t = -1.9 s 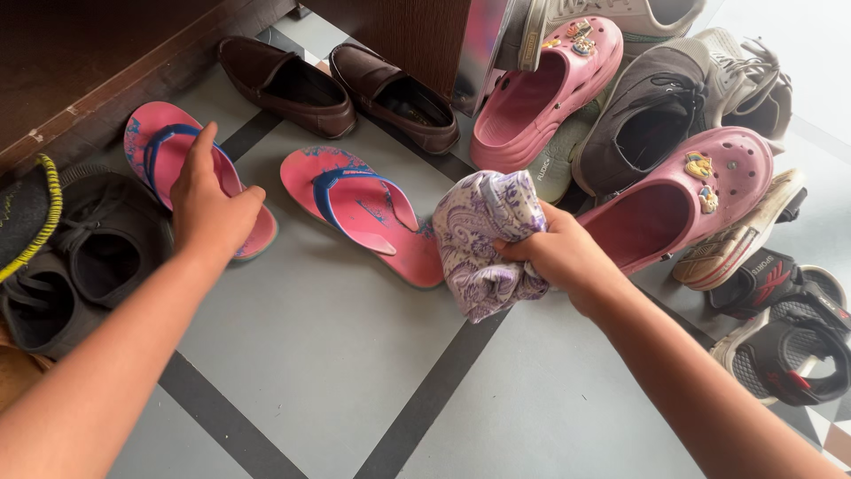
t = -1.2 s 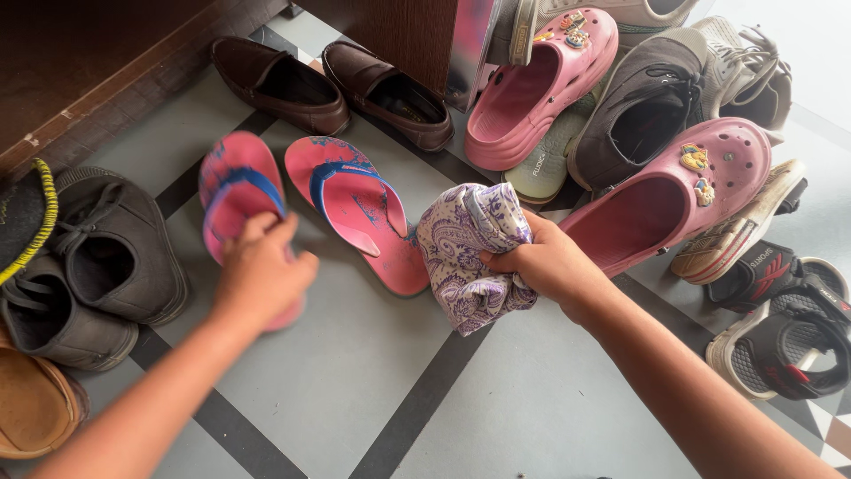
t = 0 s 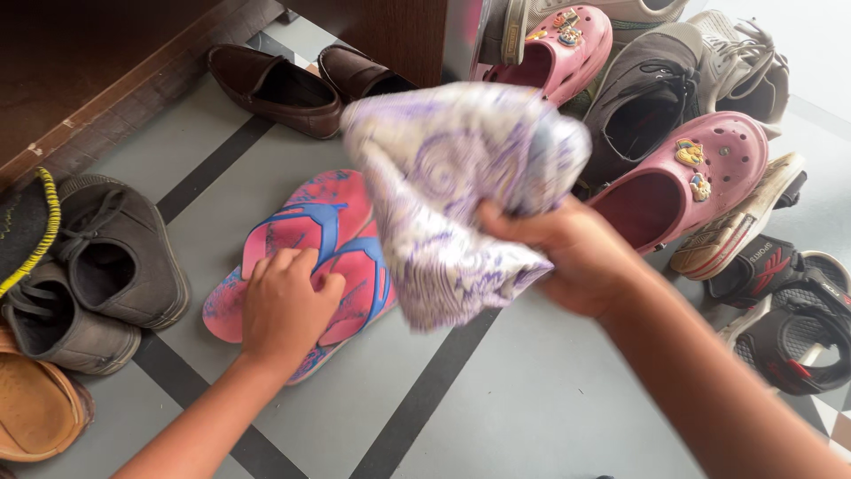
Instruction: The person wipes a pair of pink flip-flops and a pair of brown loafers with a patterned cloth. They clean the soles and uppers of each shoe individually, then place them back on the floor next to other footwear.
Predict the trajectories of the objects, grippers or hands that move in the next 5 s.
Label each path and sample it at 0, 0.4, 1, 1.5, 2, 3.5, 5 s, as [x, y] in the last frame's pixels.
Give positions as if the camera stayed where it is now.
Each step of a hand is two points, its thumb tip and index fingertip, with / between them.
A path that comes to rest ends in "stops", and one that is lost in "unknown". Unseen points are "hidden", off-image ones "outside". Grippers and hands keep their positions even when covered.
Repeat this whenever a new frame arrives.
purple patterned cloth: [452, 193] [464, 236] [431, 197] [384, 279] [374, 285] [444, 309] [367, 319]
pink flip-flop with blue strap: [293, 245] [285, 254] [297, 262] [286, 260] [284, 264] [276, 326] [206, 216]
pink flip-flop with blue strap: [350, 295] [361, 299] [347, 329] [332, 340] [332, 338] [354, 295] [255, 167]
left hand: [327, 271]/[313, 271] [333, 278]/[319, 269] [319, 301]/[318, 279] [313, 299]/[314, 287] [315, 296]/[314, 283] [329, 277]/[303, 311] [227, 169]/[224, 182]
right hand: [485, 218]/[465, 193] [484, 239]/[485, 199] [471, 206]/[464, 154] [437, 281]/[396, 250] [431, 281]/[385, 239] [471, 314]/[445, 262] [421, 345]/[372, 300]

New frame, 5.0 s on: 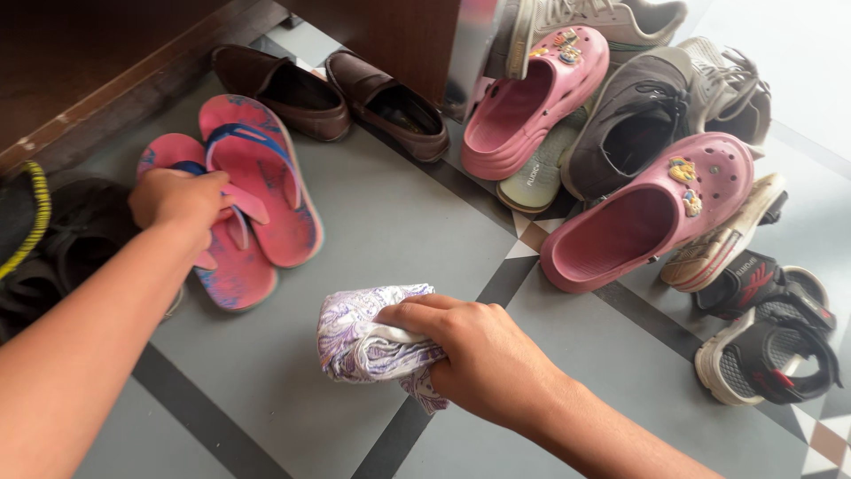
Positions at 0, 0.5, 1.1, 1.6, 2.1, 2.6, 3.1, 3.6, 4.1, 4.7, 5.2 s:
purple patterned cloth: [375, 338] [390, 323] [451, 307] [482, 300] [490, 276] [500, 264] [514, 262] [514, 244] [491, 262] [453, 322] [428, 287]
pink flip-flop with blue strap: [210, 229] [217, 225] [197, 211] [204, 213] [194, 217] [181, 196] stops
pink flip-flop with blue strap: [261, 178] [257, 167] [236, 151] [242, 158] [230, 161] [236, 153] stops
brown leather loafer: [281, 92] [281, 92] [281, 92] [281, 92] [281, 92] [281, 92] [284, 94] [325, 174] [312, 259] [305, 265] [302, 264]
brown leather loafer: [387, 105] [387, 105] [387, 105] [387, 105] [387, 105] [387, 105] [394, 121] [398, 225] [375, 374] [368, 357] [365, 369]
left hand: [224, 176]/[220, 189] [221, 173]/[215, 189] [194, 154]/[170, 167] [204, 165]/[174, 174] [190, 152]/[163, 168] [288, 111]/[251, 88] [375, 144]/[349, 97] [358, 248]/[328, 245] [337, 352]/[320, 310] [341, 329]/[338, 316] [350, 323]/[337, 320]
right hand: [431, 365]/[381, 319] [449, 344]/[395, 297] [509, 334]/[462, 273] [532, 322]/[487, 265] [537, 296]/[498, 243] [546, 283]/[501, 231] [559, 281]/[522, 227] [535, 258]/[530, 195] [519, 279]/[506, 216] [511, 349]/[453, 316] [481, 320]/[427, 282]

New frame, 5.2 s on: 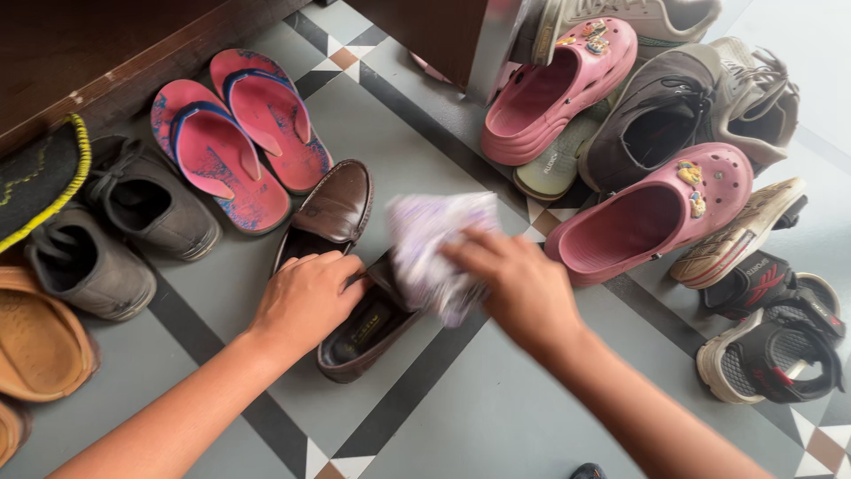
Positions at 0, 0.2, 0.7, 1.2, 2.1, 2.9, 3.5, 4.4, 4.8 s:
purple patterned cloth: [436, 250] [433, 235] [429, 269] [448, 268] [473, 263] [511, 246] [479, 249] [425, 316] [450, 281]
brown leather loafer: [323, 224] [322, 227] [324, 224] [323, 228] [325, 229] [319, 244] stops
brown leather loafer: [372, 319] [372, 319] [367, 325] [373, 321] [382, 303] [398, 290] [403, 307] [407, 275] [391, 308]
left hand: [362, 283]/[350, 280] [362, 282]/[352, 278] [361, 286]/[349, 283] [360, 288]/[350, 281] [355, 286]/[347, 280] [397, 353]/[375, 324] [392, 314]/[407, 308] [362, 318]/[386, 320] [373, 308]/[392, 318]
right hand: [483, 286]/[436, 244] [491, 279]/[442, 234] [486, 296]/[436, 263] [492, 311]/[453, 266] [498, 304]/[483, 255] [530, 280]/[528, 226] [517, 302]/[478, 259] [482, 350]/[433, 338] [500, 330]/[455, 310]

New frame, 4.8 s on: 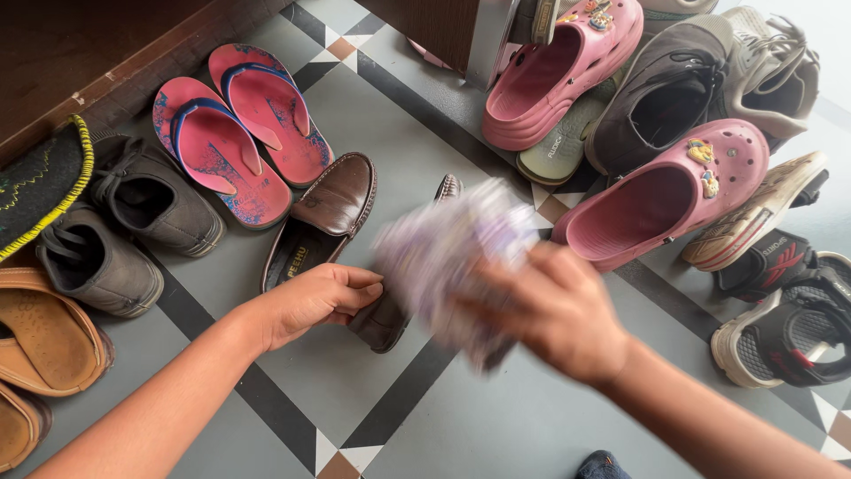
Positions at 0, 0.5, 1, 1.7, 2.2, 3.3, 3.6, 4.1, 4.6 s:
purple patterned cloth: [455, 263] [441, 274] [434, 274] [466, 213] [404, 298] [411, 259] [411, 247] [424, 259] [469, 234]
brown leather loafer: [395, 293] [390, 305] [387, 304] [397, 274] [386, 248] [359, 297] [355, 296] [356, 293] [371, 275]
left hand: [380, 294]/[400, 304] [381, 290]/[397, 303] [384, 285]/[394, 300] [370, 277]/[388, 287] [342, 253]/[375, 273] [346, 253]/[372, 266] [343, 250]/[373, 266] [342, 254]/[370, 270] [341, 257]/[370, 274]
right hand: [508, 311]/[460, 292] [497, 321]/[450, 302] [495, 312]/[448, 296] [512, 258]/[465, 233] [466, 331]/[420, 319] [463, 294]/[411, 271] [459, 289]/[413, 262] [479, 299]/[424, 276] [510, 279]/[460, 244]

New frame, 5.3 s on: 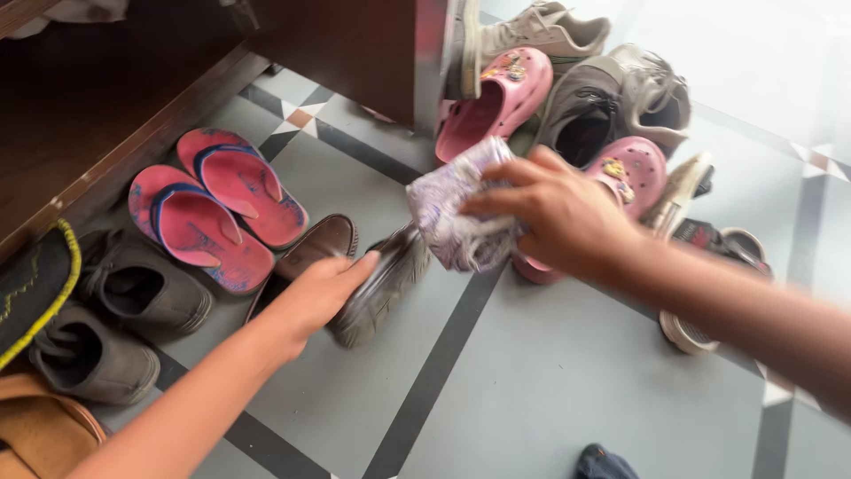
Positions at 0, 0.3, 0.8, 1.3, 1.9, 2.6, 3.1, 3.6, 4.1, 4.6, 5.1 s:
purple patterned cloth: [463, 206] [478, 170] [405, 217] [401, 214] [419, 199] [435, 176] [398, 202] [454, 152] [423, 184] [430, 177] [413, 127]
brown leather loafer: [380, 283] [397, 236] [358, 238] [383, 265] [402, 250] [387, 221] [367, 236] [401, 226] [387, 232] [382, 231] [355, 201]
left hand: [376, 260]/[383, 286] [406, 269]/[390, 246] [372, 275]/[364, 259] [355, 272]/[334, 246] [373, 261]/[345, 248] [332, 249]/[313, 226] [369, 253]/[326, 235] [390, 264]/[339, 220] [386, 258]/[336, 218] [352, 229]/[317, 223] [319, 195]/[317, 207]
right hand: [535, 230]/[468, 209] [548, 186]/[468, 180] [464, 238]/[406, 223] [434, 215]/[404, 173] [470, 212]/[409, 178] [463, 187]/[422, 141] [443, 231]/[374, 178] [498, 168]/[431, 133] [484, 210]/[418, 170] [486, 208]/[430, 163] [487, 158]/[409, 128]

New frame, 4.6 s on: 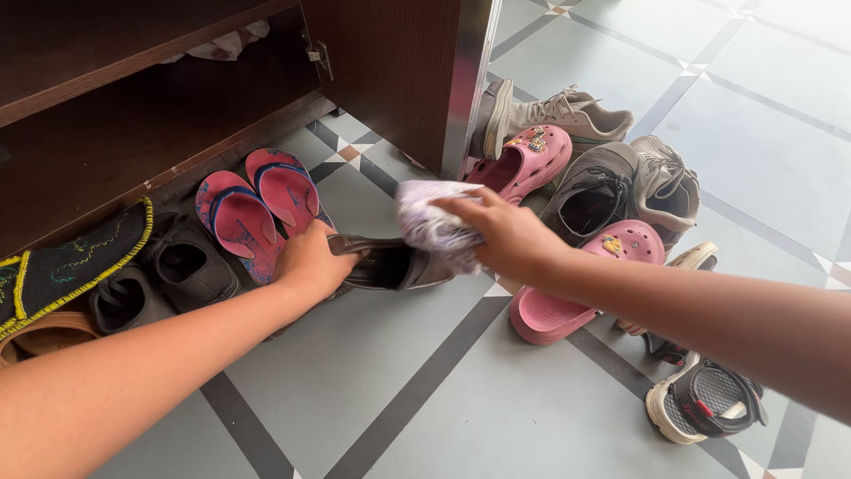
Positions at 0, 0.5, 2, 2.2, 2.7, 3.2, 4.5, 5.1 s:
purple patterned cloth: [439, 222] [427, 176] [395, 238] [419, 236] [483, 221] [400, 243] [440, 297] [448, 290]
brown leather loafer: [388, 262] [369, 230] [352, 239] [367, 243] [388, 269] [376, 311] [365, 242] [357, 215]
left hand: [362, 255]/[334, 244] [340, 219]/[337, 230] [335, 249]/[328, 255] [352, 247]/[334, 262] [333, 282]/[323, 237] [357, 238]/[326, 209] [340, 208]/[348, 175] [324, 175]/[323, 148]
right hand: [483, 258]/[441, 210] [488, 214]/[423, 177] [450, 263]/[389, 248] [474, 253]/[411, 243] [541, 250]/[480, 218] [463, 281]/[396, 250] [466, 301]/[436, 259] [478, 299]/[442, 243]

